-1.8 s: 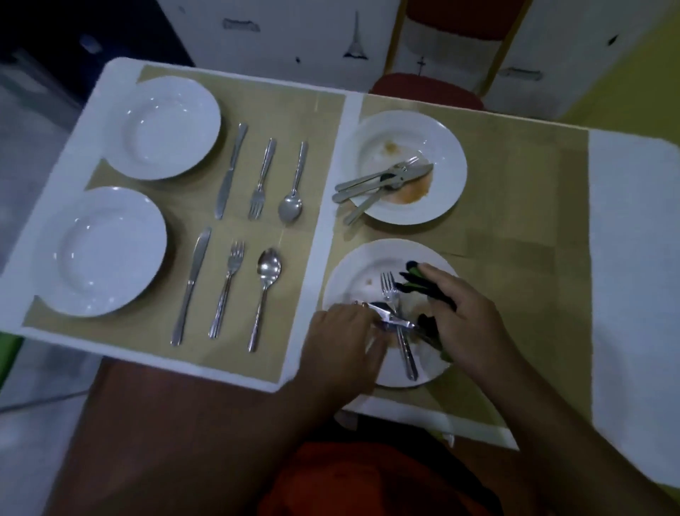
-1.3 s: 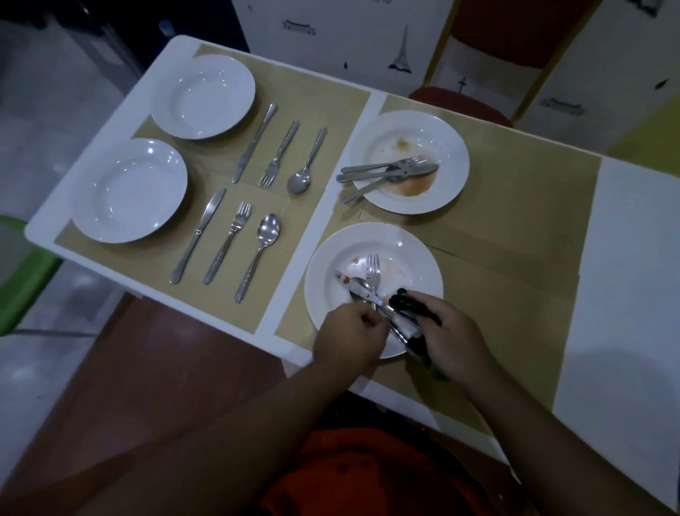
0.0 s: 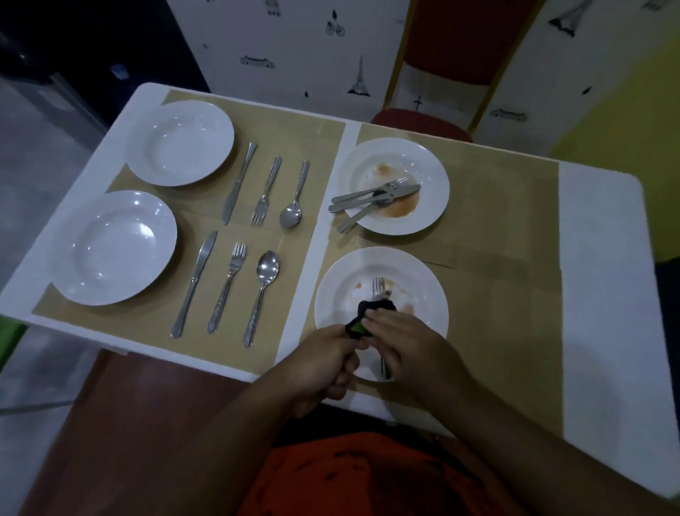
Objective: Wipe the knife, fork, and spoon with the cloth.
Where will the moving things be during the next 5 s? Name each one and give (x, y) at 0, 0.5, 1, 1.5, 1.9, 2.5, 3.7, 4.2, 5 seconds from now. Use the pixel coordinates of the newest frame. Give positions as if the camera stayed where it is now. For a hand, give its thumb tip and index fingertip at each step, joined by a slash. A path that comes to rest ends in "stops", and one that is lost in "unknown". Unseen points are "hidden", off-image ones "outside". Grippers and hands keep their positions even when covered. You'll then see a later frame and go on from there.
green and black cloth: (370, 317) (353, 313) (399, 295) (389, 306) (413, 282) (528, 348) (505, 353) (437, 321) (393, 313)
silver table knife: (367, 335) (338, 325) (361, 331) (373, 343) (386, 334) (482, 359) (476, 337) stops
silver fork: (380, 303) (380, 303) (380, 303) (380, 303) (380, 303) (380, 303) (380, 303) (386, 319) (381, 342)
left hand: (356, 343)/(368, 345) (334, 341)/(343, 349) (346, 346)/(360, 355) (366, 345)/(375, 360) (371, 348)/(377, 363) (478, 366)/(477, 374) (477, 379)/(474, 337) (399, 345)/(386, 343) (373, 361)/(389, 349)
right hand: (376, 339)/(364, 321) (345, 339)/(334, 325) (404, 303)/(392, 285) (407, 318)/(390, 292) (432, 295)/(413, 272) (539, 360)/(530, 333) (526, 372)/(510, 337) (465, 334)/(437, 306) (417, 331)/(392, 301)

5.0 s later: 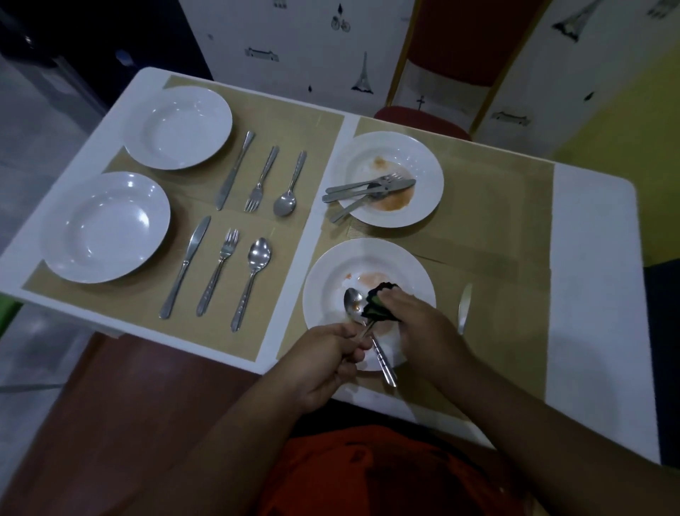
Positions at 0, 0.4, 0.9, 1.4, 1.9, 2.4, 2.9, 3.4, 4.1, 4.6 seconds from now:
green and black cloth: (379, 303) (400, 272) (368, 288) (366, 294) (468, 314) (526, 347) (515, 352) (530, 351) (405, 319) (367, 305)
silver fork: (365, 331) (348, 321) (346, 321) (344, 324) (429, 330) (492, 345) stops
silver spoon: (371, 336) (371, 336) (371, 336) (371, 336) (371, 336) (371, 336) (371, 336) (371, 336) (367, 333) (350, 325)
left hand: (357, 349)/(373, 338) (334, 325)/(343, 333) (330, 329)/(348, 326) (336, 321)/(349, 335) (423, 337)/(428, 336) (493, 348)/(494, 349) (491, 375)/(488, 334) (508, 375)/(498, 326) (362, 352)/(349, 333) (339, 327)/(356, 331)
right hand: (402, 322)/(379, 291) (417, 283)/(405, 253) (384, 306)/(373, 274) (376, 312)/(368, 286) (490, 335)/(480, 294) (549, 364)/(536, 325) (535, 373)/(522, 336) (551, 369)/(545, 329) (428, 329)/(406, 297) (388, 327)/(367, 296)

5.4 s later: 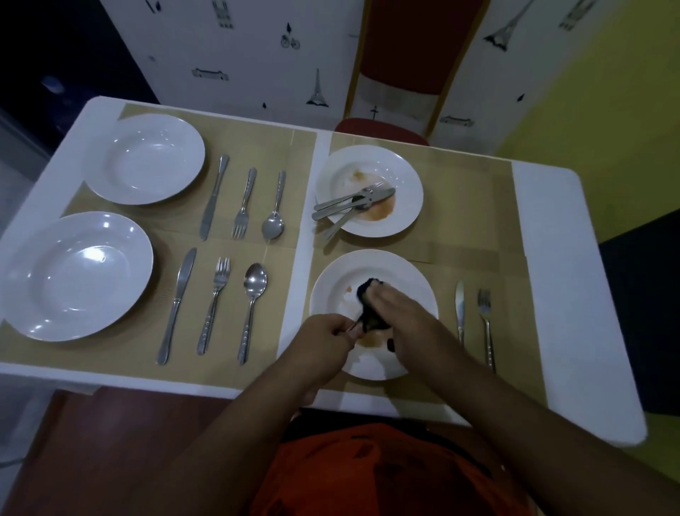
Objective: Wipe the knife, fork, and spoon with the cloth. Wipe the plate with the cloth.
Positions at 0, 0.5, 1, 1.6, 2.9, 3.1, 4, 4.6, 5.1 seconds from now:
green and black cloth: (371, 304) (376, 317) (508, 325) (544, 337) (400, 332) (398, 319) (386, 331) (420, 316) (418, 293)
silver spoon: (355, 328) (370, 325) (473, 326) (536, 337) (521, 337) stops
white deep plate: (374, 314) (374, 314) (374, 314) (374, 314) (376, 314) (377, 311) (379, 301) (400, 313) (429, 320)
left hand: (357, 326)/(364, 338) (354, 332)/(365, 337) (470, 336)/(471, 339) (523, 336)/(518, 330) (329, 323)/(325, 320) (326, 320)/(335, 314) (313, 303)/(326, 292) (333, 311)/(347, 302) (357, 310)/(374, 305)
right hand: (394, 329)/(368, 287) (402, 343)/(376, 309) (533, 337)/(517, 296) (562, 356)/(551, 321) (421, 338)/(400, 309) (421, 323)/(400, 293) (393, 345)/(378, 315) (439, 336)/(417, 304) (438, 305)/(419, 272)

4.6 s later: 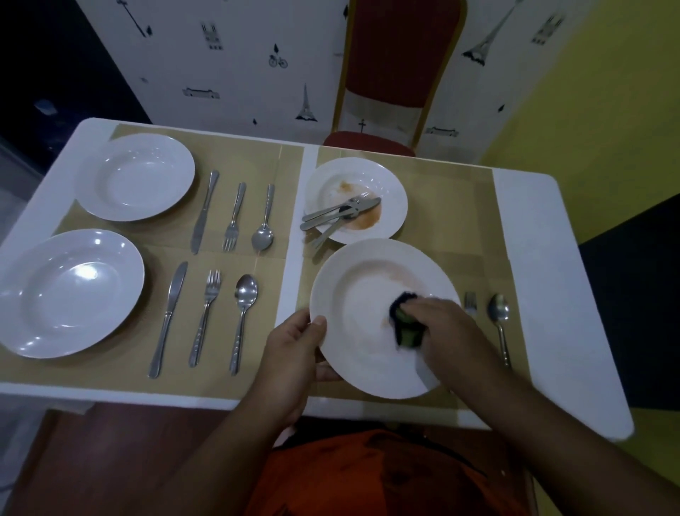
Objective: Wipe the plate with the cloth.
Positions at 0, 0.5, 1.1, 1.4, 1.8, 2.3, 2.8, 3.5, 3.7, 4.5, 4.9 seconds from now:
green and black cloth: (406, 320) (402, 298) (374, 318) (359, 319) (394, 289) (362, 313) (357, 328) (402, 313) (363, 304) (356, 350) (378, 357)
white deep plate: (386, 318) (413, 324) (418, 324) (416, 328) (409, 323) (401, 315) (379, 293) (374, 294) (398, 299) (370, 311) (360, 321)
left hand: (320, 318)/(334, 309) (343, 317)/(360, 311) (351, 321)/(369, 315) (347, 318)/(365, 317) (338, 321)/(355, 314) (331, 311)/(349, 307) (315, 299)/(332, 294) (310, 300)/(326, 296) (330, 306)/(347, 304) (309, 324)/(323, 322) (308, 329)/(318, 329)
right hand: (425, 339)/(402, 309) (422, 309)/(402, 277) (390, 323)/(369, 286) (374, 334)/(349, 296) (409, 295)/(392, 270) (384, 337)/(356, 301) (382, 354)/(347, 318) (425, 326)/(392, 301) (384, 320)/(352, 287) (375, 364)/(347, 344) (398, 359)/(373, 335)

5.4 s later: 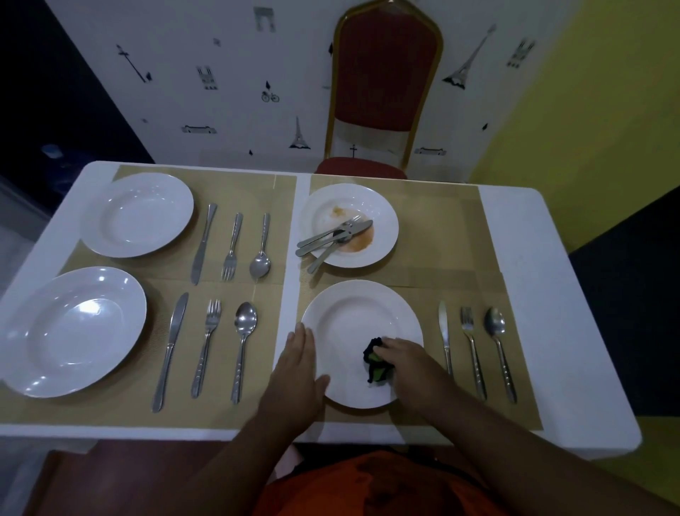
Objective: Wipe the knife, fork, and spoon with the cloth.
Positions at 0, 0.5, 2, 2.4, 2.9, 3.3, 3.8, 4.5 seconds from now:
green and black cloth: (376, 362) (379, 347) (354, 217) (347, 223) (424, 225) (467, 254) (450, 254) (458, 251)
silver table knife: (335, 237) (335, 237) (333, 240) (338, 230) (397, 214) (436, 264) (435, 246) (430, 245)
left hand: (330, 372)/(305, 323) (356, 348)/(332, 301) (336, 226)/(343, 236) (340, 229)/(346, 235) (394, 216)/(400, 221) (441, 248)/(437, 247) (437, 252)/(431, 241) (452, 262)/(436, 232)
right hand: (395, 367)/(375, 341) (386, 353)/(371, 333) (373, 225)/(356, 201) (367, 235)/(348, 210) (434, 230)/(426, 203) (478, 259)/(468, 233) (462, 265)/(451, 239) (472, 261)/(464, 232)

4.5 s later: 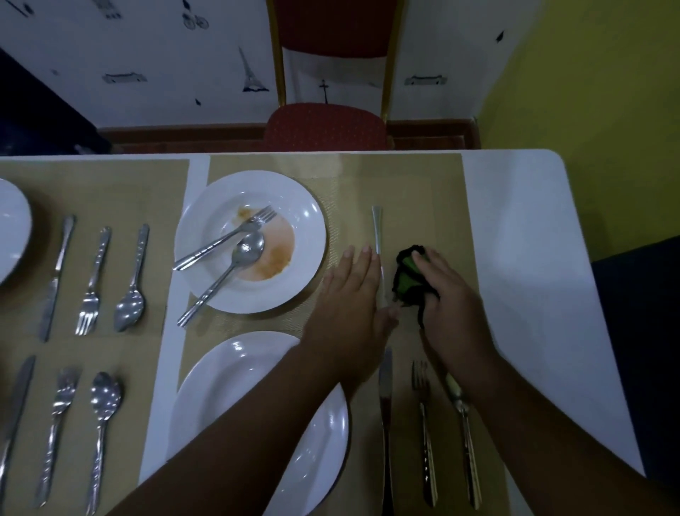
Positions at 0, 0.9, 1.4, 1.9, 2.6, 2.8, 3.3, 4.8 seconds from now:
green and black cloth: (410, 278) (265, 256) (220, 255) (208, 260) (301, 269) (356, 287) (452, 271) (265, 266)
silver fork: (224, 238) (229, 234) (210, 276) (225, 279) (248, 283) (307, 307) (424, 264) (419, 279)
left hand: (396, 303)/(376, 250) (210, 236)/(206, 242) (195, 279)/(211, 285) (196, 277)/(201, 293) (239, 248)/(258, 252) (315, 279)/(307, 268) (430, 254)/(419, 251) (222, 270)/(208, 275)
right hand: (432, 292)/(420, 248) (292, 266)/(263, 230) (247, 271)/(220, 239) (242, 279)/(205, 239) (322, 281)/(297, 238) (375, 303)/(357, 258) (475, 284)/(461, 247) (296, 278)/(271, 242)

